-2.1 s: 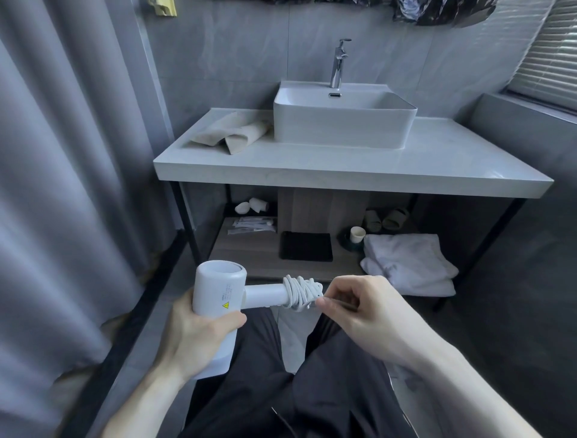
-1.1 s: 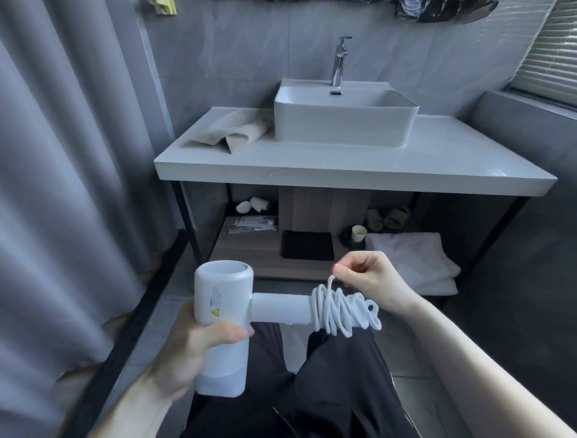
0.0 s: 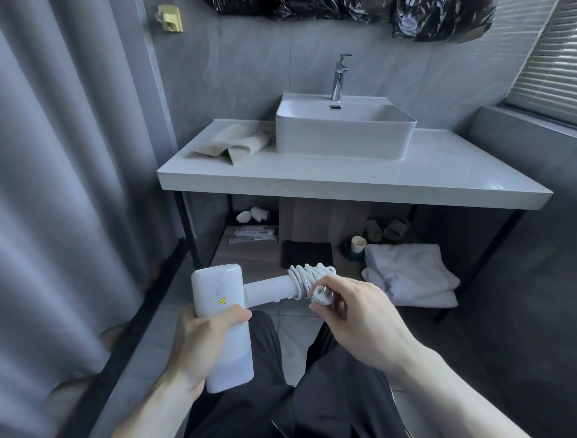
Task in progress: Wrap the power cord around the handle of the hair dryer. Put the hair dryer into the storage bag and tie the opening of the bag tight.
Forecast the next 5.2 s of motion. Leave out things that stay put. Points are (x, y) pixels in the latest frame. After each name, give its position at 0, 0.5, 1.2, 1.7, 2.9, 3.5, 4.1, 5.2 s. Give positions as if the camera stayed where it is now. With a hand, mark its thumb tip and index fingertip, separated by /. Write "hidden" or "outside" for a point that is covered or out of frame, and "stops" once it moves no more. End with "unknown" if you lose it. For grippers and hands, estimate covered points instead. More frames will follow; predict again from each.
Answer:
white hair dryer with cord: (238, 305) (246, 314) (272, 282) (298, 203) (354, 176) (429, 197) (361, 294) (351, 334)
beige drawstring storage bag: (236, 143) (236, 143) (236, 143) (236, 143) (265, 143) (295, 232) (276, 346) (264, 383)
left hand: (247, 315)/(242, 311) (255, 326)/(249, 324) (277, 286)/(271, 286) (279, 163)/(279, 179) (273, 138)/(270, 135) (305, 152)/(302, 160) (267, 291)/(270, 295) (211, 361)/(198, 374)
right hand: (315, 305)/(317, 301) (305, 305)/(310, 289) (312, 301)/(311, 302) (320, 220)/(320, 229) (359, 207)/(354, 218) (429, 230)/(422, 241) (375, 327)/(369, 341) (361, 372)/(358, 379)

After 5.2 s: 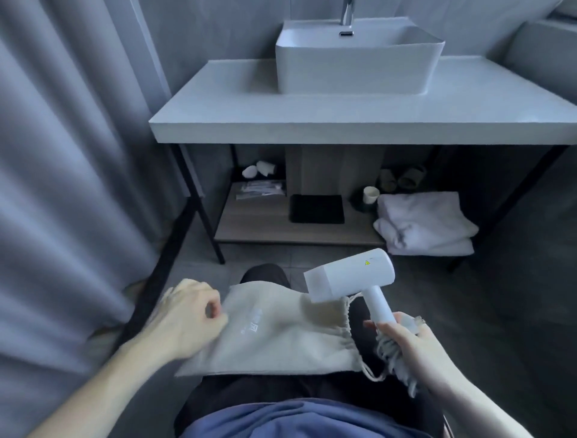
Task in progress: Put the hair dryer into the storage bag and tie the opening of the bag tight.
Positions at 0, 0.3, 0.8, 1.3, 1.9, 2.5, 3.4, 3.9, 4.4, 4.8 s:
white hair dryer with cord: (363, 284) (384, 276) (386, 274) (377, 273) (358, 271) (344, 268) (310, 277) (296, 273) (293, 291) (291, 282)
beige drawstring storage bag: (275, 332) (262, 328) (268, 332) (245, 327) (238, 324) (283, 308) (279, 320) (284, 315) (295, 319) (297, 313)
left hand: (220, 313)/(208, 325) (337, 333)/(319, 335) (322, 347)/(327, 348) (302, 334)/(313, 307) (305, 331)/(306, 315) (291, 313)/(294, 275) (261, 267)/(282, 244) (249, 268)/(278, 227) (267, 274)/(298, 232) (270, 269)/(291, 236)
right hand: (374, 321)/(370, 326) (394, 316)/(397, 328) (406, 317)/(408, 324) (417, 321)/(408, 314) (401, 320)/(391, 317) (394, 309)/(400, 305) (376, 299)/(375, 290) (356, 258)/(367, 256) (306, 280)/(303, 270) (292, 286)/(318, 275)

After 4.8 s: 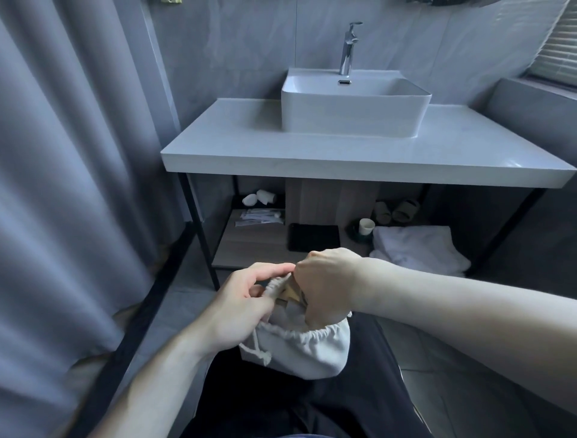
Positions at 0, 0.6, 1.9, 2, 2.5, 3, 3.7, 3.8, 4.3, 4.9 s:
beige drawstring storage bag: (298, 343) (300, 351) (313, 329) (313, 329) (313, 322) (331, 345) (320, 318) (321, 321) (319, 320) (318, 316)
left hand: (273, 298)/(294, 266) (273, 303)/(296, 263) (305, 311)/(315, 248) (309, 311)/(316, 249) (283, 280)/(307, 261) (298, 283)/(326, 246) (286, 261)/(275, 263) (284, 268)/(286, 267) (287, 269)/(279, 276) (263, 246)/(237, 270)
right hand: (294, 316)/(319, 305) (294, 320)/(311, 314) (309, 354)/(307, 304) (302, 340)/(310, 309) (349, 285)/(337, 289) (372, 306)/(378, 314) (399, 286)/(400, 297) (395, 289)/(392, 301) (395, 269)/(386, 291) (416, 251)/(392, 269)

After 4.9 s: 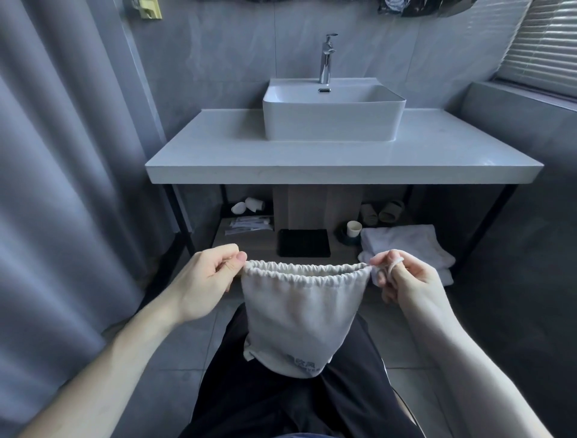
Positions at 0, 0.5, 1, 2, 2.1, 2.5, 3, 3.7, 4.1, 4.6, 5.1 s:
beige drawstring storage bag: (301, 316) (301, 310) (295, 312) (298, 318) (297, 316) (295, 314) (292, 315) (299, 293) (288, 251) (286, 185) (282, 215)
left hand: (245, 252)/(221, 276) (218, 234)/(202, 250) (197, 229)/(215, 241) (279, 268)/(264, 286) (272, 260)/(262, 275) (260, 256)/(247, 269) (272, 243)/(266, 262) (289, 266)/(295, 252) (284, 200)/(291, 211) (273, 142)/(285, 148) (243, 198)/(251, 214)
right hand: (391, 248)/(370, 267) (418, 250)/(411, 253) (399, 294)/(388, 287) (348, 255)/(348, 277) (351, 256)/(350, 278) (358, 261)/(363, 285) (333, 273)/(336, 278) (314, 236)/(325, 257) (327, 204)/(337, 225) (313, 168)/(306, 155) (328, 180)/(318, 187)

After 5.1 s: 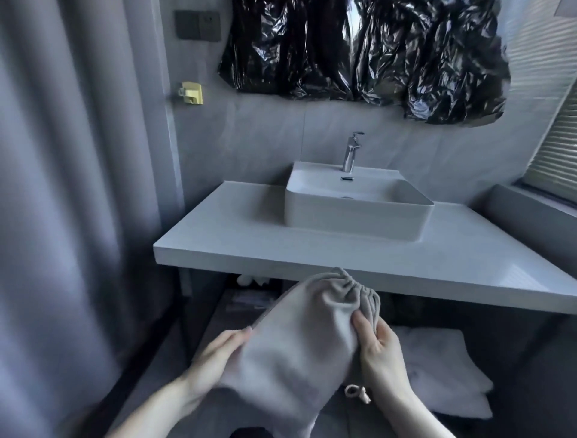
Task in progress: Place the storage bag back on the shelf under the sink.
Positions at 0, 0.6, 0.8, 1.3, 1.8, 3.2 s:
beige drawstring storage bag: (298, 350) (306, 375) (296, 372) (301, 350) (308, 342) (312, 330)
left hand: (253, 326)/(259, 337) (294, 370)/(276, 373) (277, 356)/(260, 369) (284, 342)/(281, 351) (288, 338)/(287, 344) (300, 333)/(287, 324)
right hand: (356, 311)/(344, 318) (351, 356)/(350, 368) (344, 361)/(340, 366) (336, 348)/(333, 354) (339, 344)/(337, 348) (326, 354)/(333, 338)

